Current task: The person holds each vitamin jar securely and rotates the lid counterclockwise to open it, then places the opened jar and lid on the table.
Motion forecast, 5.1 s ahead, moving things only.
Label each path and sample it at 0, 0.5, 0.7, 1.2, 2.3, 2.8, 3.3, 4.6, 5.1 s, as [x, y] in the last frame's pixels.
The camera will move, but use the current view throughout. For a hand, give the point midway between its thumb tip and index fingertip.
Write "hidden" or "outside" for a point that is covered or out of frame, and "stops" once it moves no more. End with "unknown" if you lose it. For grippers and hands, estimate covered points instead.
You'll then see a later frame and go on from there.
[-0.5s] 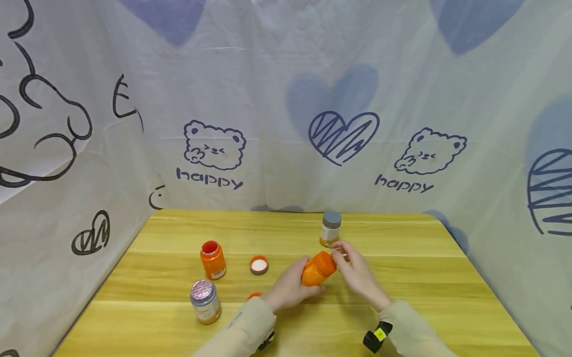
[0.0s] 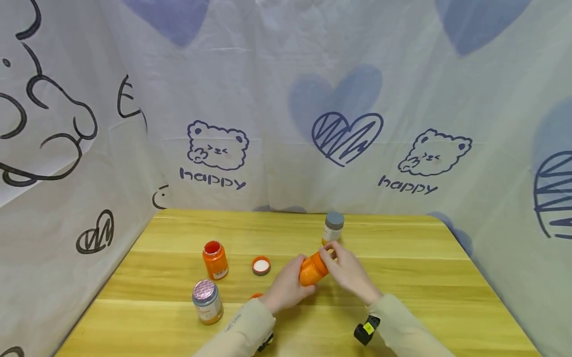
right hand: [316, 245] [311, 246] [311, 248] [312, 252] [315, 253] [314, 255] [313, 255] [308, 260] [306, 258]

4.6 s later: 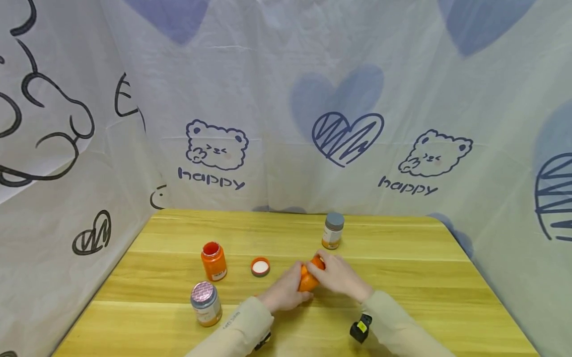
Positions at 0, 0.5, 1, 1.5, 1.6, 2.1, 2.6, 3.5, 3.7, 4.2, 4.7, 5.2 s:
right hand: [308, 261] [306, 259] [307, 262] [307, 263] [307, 263] [305, 265] [304, 264] [305, 269] stops

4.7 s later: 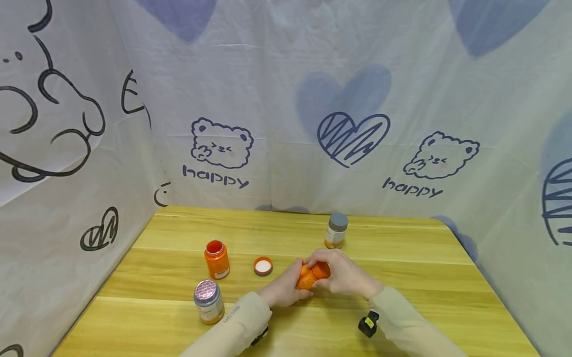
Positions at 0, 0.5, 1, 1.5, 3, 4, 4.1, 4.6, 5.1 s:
right hand: [307, 271] [307, 273] [306, 272] [304, 272] [308, 257] [308, 263] stops

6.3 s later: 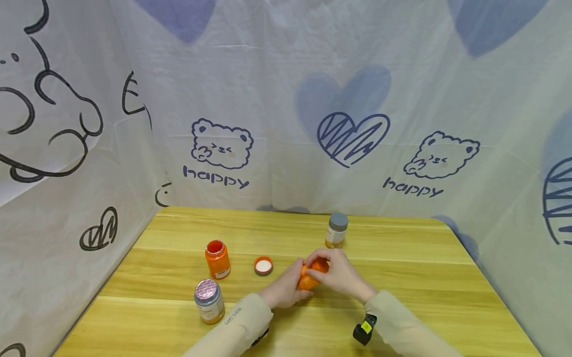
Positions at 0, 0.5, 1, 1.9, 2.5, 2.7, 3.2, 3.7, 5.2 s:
right hand: [303, 264] [307, 251] [313, 252] [311, 261] [310, 263] [310, 264] [310, 267] [311, 269] [307, 258]

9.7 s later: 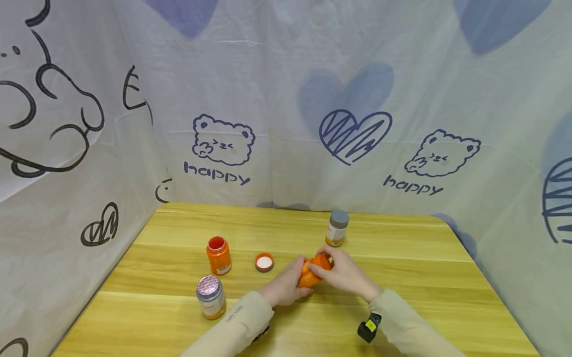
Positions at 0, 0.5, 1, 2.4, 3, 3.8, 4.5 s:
orange vitamin jar: [308, 276] [309, 276] [308, 274] [306, 256] [304, 247] stops
orange jar lid: [322, 262] [322, 262] [323, 264] [329, 250] [330, 247] [334, 247] [333, 254]
left hand: [309, 272] [309, 272] [310, 271] [307, 255] [307, 246] stops
right hand: [308, 258] [309, 259] [310, 259] [318, 247] [321, 243] [324, 241] [325, 248]

